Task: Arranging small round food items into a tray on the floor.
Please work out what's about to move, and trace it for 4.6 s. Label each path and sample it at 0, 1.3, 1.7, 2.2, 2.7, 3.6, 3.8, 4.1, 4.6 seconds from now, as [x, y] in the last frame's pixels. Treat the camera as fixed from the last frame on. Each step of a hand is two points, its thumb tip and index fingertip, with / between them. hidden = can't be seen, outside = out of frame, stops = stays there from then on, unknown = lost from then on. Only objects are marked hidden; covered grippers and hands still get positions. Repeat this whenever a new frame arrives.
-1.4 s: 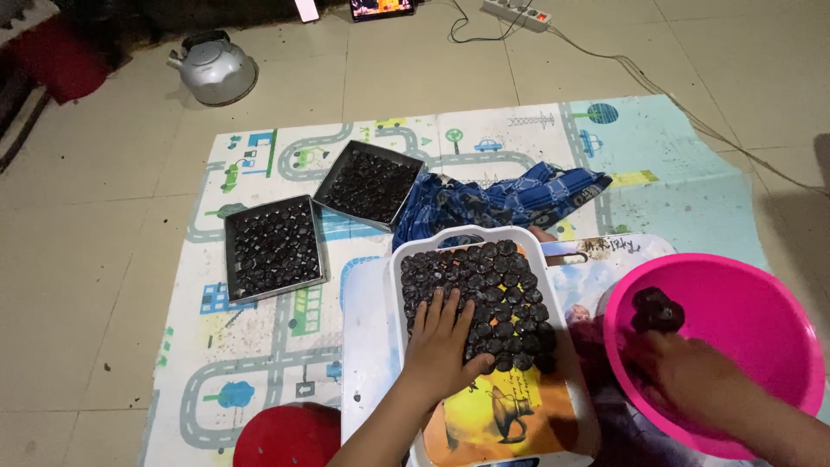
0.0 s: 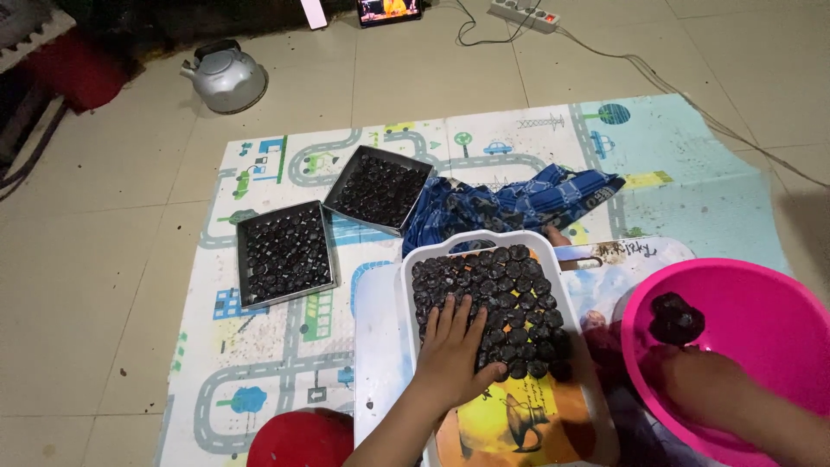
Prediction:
right hand: [660, 386]/[647, 381] [661, 387]/[643, 372] [656, 390]/[644, 387] [661, 391]/[650, 390] [668, 398]/[649, 388] [660, 398]/[643, 391] [663, 397]/[639, 397] [670, 406]/[667, 412] [672, 418]/[663, 420]

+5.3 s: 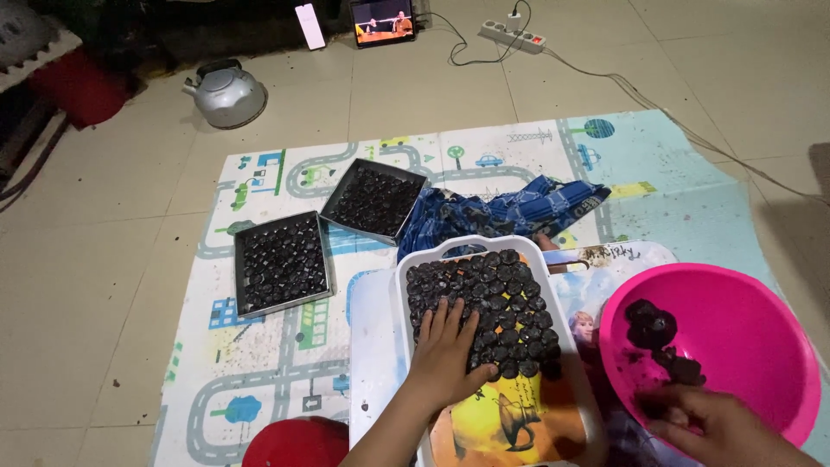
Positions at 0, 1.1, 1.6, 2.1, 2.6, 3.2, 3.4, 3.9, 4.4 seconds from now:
small dark dough piece: hidden hidden hidden hidden [478, 341] [477, 344] [475, 345] [474, 345] [454, 333]
left hand: [493, 368]/[471, 315] [467, 339]/[470, 310] [481, 348]/[482, 333] [471, 340]/[479, 325] [478, 350]/[483, 332] [482, 357]/[483, 323] [479, 354]/[482, 333] [471, 347]/[472, 334] [460, 339]/[462, 322]
right hand: [658, 433]/[642, 408] [488, 349]/[476, 343] [491, 337]/[470, 347] [483, 346]/[467, 341] [485, 343]/[486, 337] [487, 342]/[480, 340] [485, 346]/[487, 340] [486, 342]/[482, 342] [485, 346]/[481, 345]

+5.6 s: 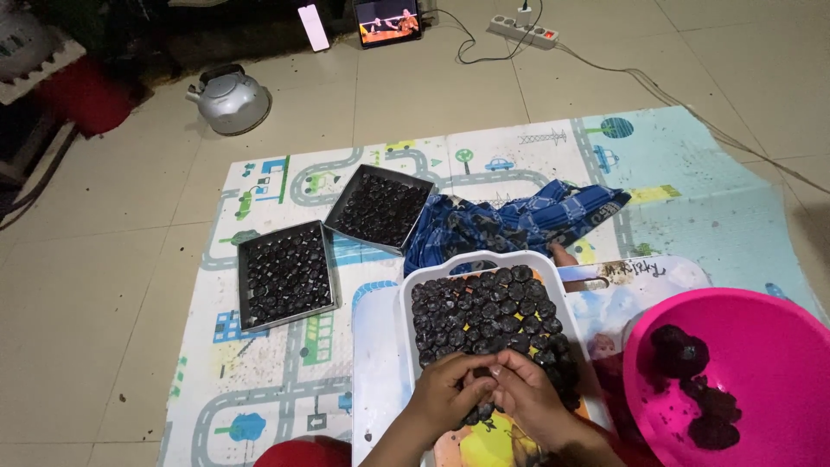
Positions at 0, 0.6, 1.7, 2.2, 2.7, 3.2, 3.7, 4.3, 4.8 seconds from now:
pink plastic bowl: [737, 387] [737, 387] [737, 387] [737, 387] [737, 387] [716, 387] [712, 382] [742, 396] [742, 396]
left hand: [488, 386]/[492, 364] [482, 379]/[489, 357] [482, 371]/[476, 355] [484, 371]/[483, 360] [470, 374]/[477, 358] [471, 373]/[474, 359] [473, 375]/[475, 362] [476, 331]/[480, 309] [429, 289]/[423, 286]
right hand: [496, 370]/[491, 371] [494, 375]/[485, 371] [529, 431]/[517, 425] unknown

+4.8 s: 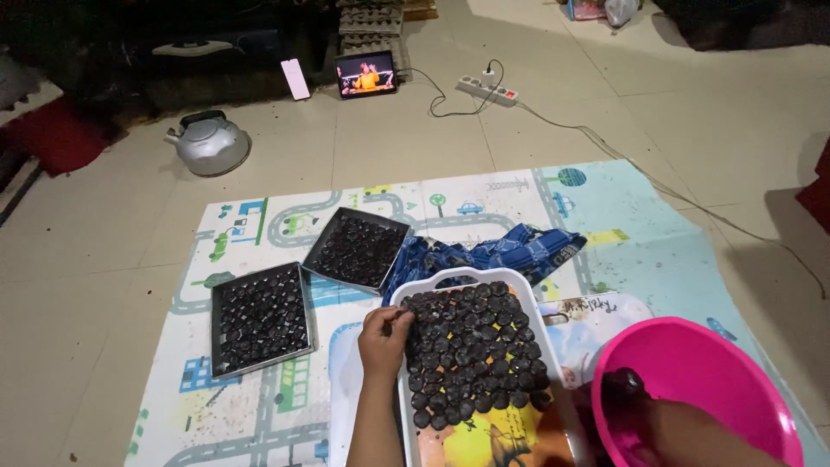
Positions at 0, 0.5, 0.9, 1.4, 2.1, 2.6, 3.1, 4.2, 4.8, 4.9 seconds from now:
left hand: [407, 318]/[401, 315] [400, 310]/[399, 299] stops
right hand: [638, 389]/[613, 410] [649, 441]/[635, 421] [652, 453]/[627, 435] [666, 440]/[656, 421] [683, 458]/[668, 443] [671, 429]/[672, 430] [651, 434]/[652, 433] [666, 425]/[674, 417] [665, 433]/[668, 439] [665, 431]/[669, 430]

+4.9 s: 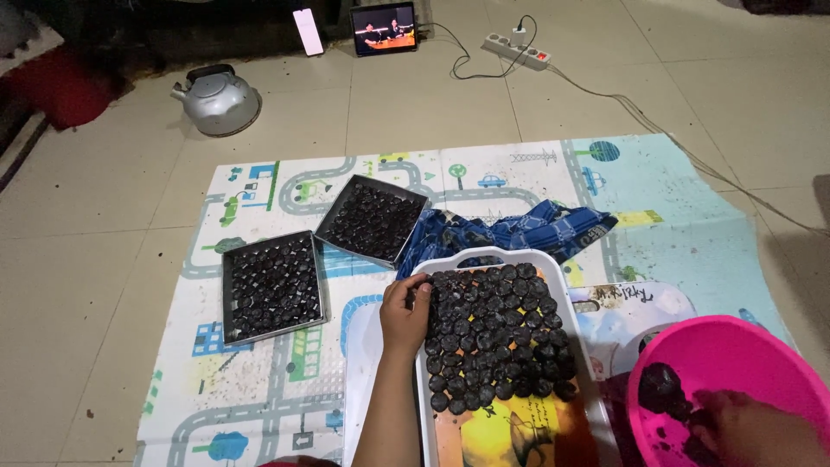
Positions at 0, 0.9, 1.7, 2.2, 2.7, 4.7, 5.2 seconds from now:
small dark dough piece: [700, 416] [696, 420] [689, 418] [704, 417] [512, 392] hidden hidden
left hand: [426, 288]/[425, 279] [427, 288]/[426, 279] [423, 286]/[423, 277] [421, 286]/[421, 279] [478, 368]/[478, 360] [471, 455]/[460, 426] [445, 422]/[479, 397]
right hand: [699, 427]/[702, 426] [720, 433]/[718, 435] [710, 441]/[690, 436] [719, 435]/[712, 415] [518, 407]/[503, 380] [537, 451]/[554, 456] outside/[508, 438]

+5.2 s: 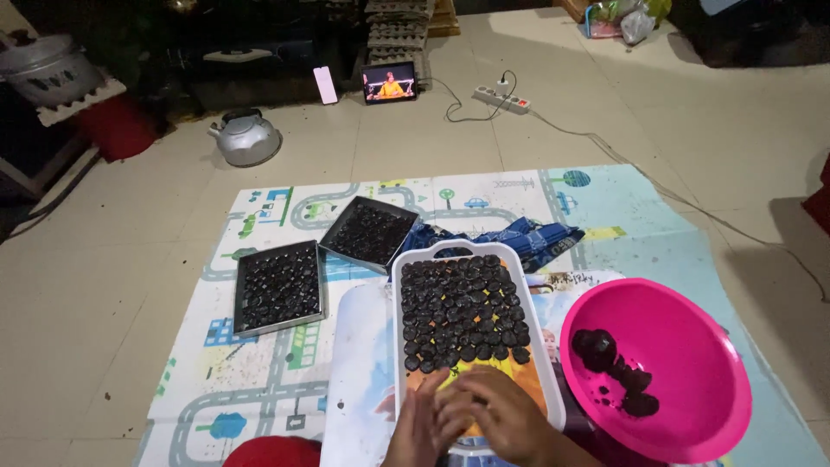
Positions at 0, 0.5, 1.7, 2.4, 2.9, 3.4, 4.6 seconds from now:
left hand: [415, 390]/[447, 376] [374, 346]/[429, 316] [410, 357]/[446, 319] [392, 332]/[462, 304] [383, 328]/[439, 300] [452, 341]/[477, 315] [389, 312]/[459, 278]
right hand: [470, 411]/[461, 385] [393, 434]/[374, 406] [424, 443]/[404, 342] [393, 450]/[362, 388] [383, 407]/[374, 312] [359, 455]/[344, 341] [374, 395]/[350, 316]

